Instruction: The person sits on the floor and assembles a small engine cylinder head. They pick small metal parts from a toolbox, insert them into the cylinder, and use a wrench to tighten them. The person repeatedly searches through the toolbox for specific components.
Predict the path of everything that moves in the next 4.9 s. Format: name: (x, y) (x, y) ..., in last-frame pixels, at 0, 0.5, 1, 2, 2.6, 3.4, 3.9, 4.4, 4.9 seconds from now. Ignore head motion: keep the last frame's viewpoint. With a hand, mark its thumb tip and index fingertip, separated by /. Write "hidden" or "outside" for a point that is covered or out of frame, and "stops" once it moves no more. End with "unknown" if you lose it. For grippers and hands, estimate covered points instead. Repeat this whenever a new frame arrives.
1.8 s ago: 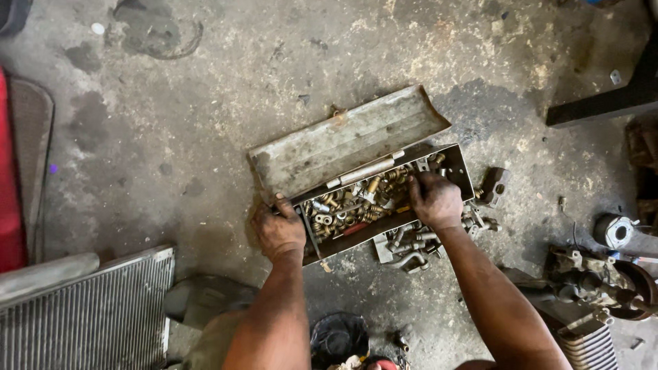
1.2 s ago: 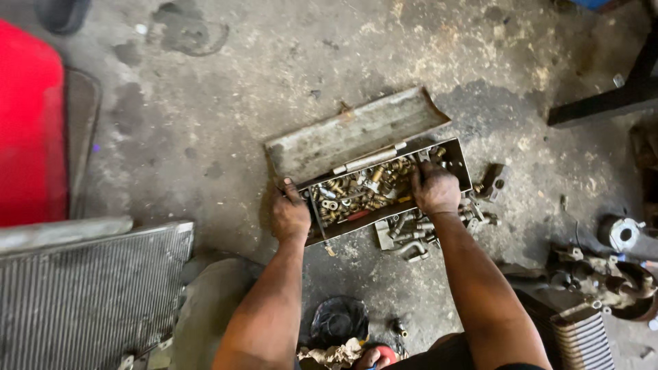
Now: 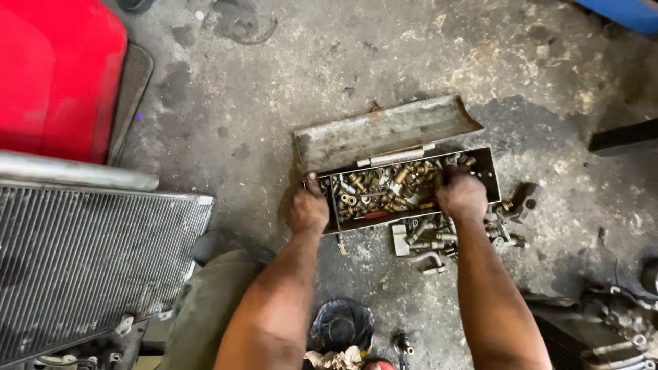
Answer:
open metal toolbox: (401, 180) (403, 187) (407, 191) stops
right hand: (438, 175)/(451, 178) (424, 208)/(437, 210) (347, 201)/(345, 189) (355, 194)/(350, 182) (358, 201)/(352, 200) (350, 203)/(343, 194) (358, 192)/(351, 186) (390, 206)/(396, 206) (374, 188)/(376, 186)

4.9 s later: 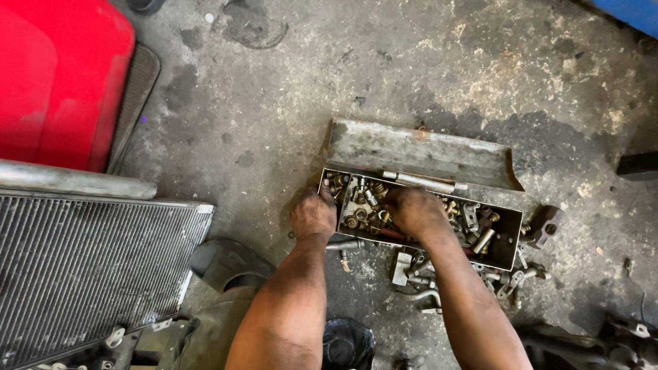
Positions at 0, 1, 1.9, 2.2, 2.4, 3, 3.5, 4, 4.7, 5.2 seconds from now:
left hand: (324, 187)/(322, 203) (328, 187)/(321, 198) (331, 188)/(322, 195) (330, 185)/(320, 192) (329, 185)/(321, 193) (329, 186)/(323, 205) (330, 182)/(321, 190) (327, 186)/(321, 195) (322, 183)/(318, 191) (322, 183)/(317, 190)
right hand: (383, 204)/(386, 201) (434, 221)/(422, 219) (440, 226)/(410, 215) (444, 224)/(417, 212) (434, 227)/(407, 204) (468, 227)/(432, 216) (421, 228)/(398, 208) (436, 222)/(414, 214) (484, 211)/(470, 212) (478, 222)/(479, 230)

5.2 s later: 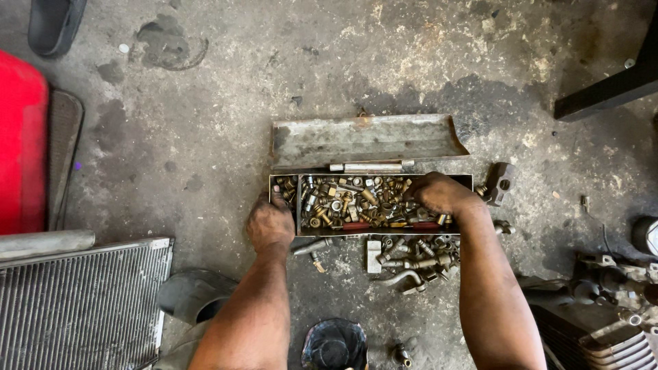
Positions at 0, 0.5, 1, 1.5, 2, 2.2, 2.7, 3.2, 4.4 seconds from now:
open metal toolbox: (370, 192) (370, 193) (371, 193) (370, 192) (373, 192) (373, 192) (375, 189) (381, 185) (384, 184)
small silver metal fitting: hidden hidden hidden hidden hidden hidden hidden (479, 163) outside
left hand: (275, 193)/(273, 200) (275, 193)/(276, 203) (276, 192)/(273, 202) (276, 192)/(272, 197) (278, 192)/(274, 195) (279, 192)/(275, 195) (279, 191)/(277, 192) (287, 178)/(285, 182) (299, 173)/(300, 187)
right hand: (438, 196)/(441, 203) (432, 195)/(404, 188) (445, 204)/(433, 207) (442, 199)/(430, 206) (435, 212)/(416, 200) (442, 201)/(418, 192) (395, 197)/(397, 195) (469, 176)/(475, 166) outside

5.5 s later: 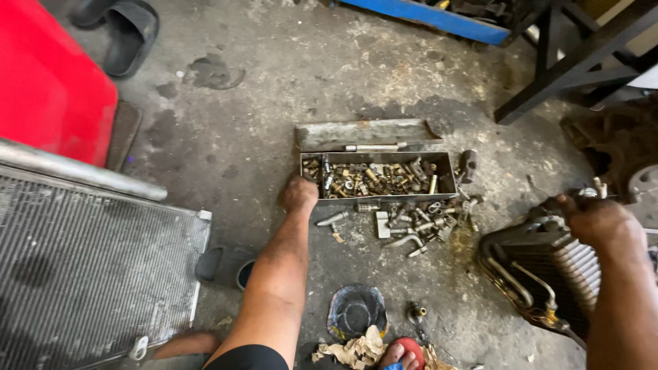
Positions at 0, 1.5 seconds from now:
open metal toolbox: (376, 168) (378, 154)
small silver metal fitting: (596, 189) (589, 172)
left hand: (308, 172)/(302, 182) (342, 171)/(343, 155)
right hand: (563, 204)/(585, 214) (554, 193)/(556, 193)

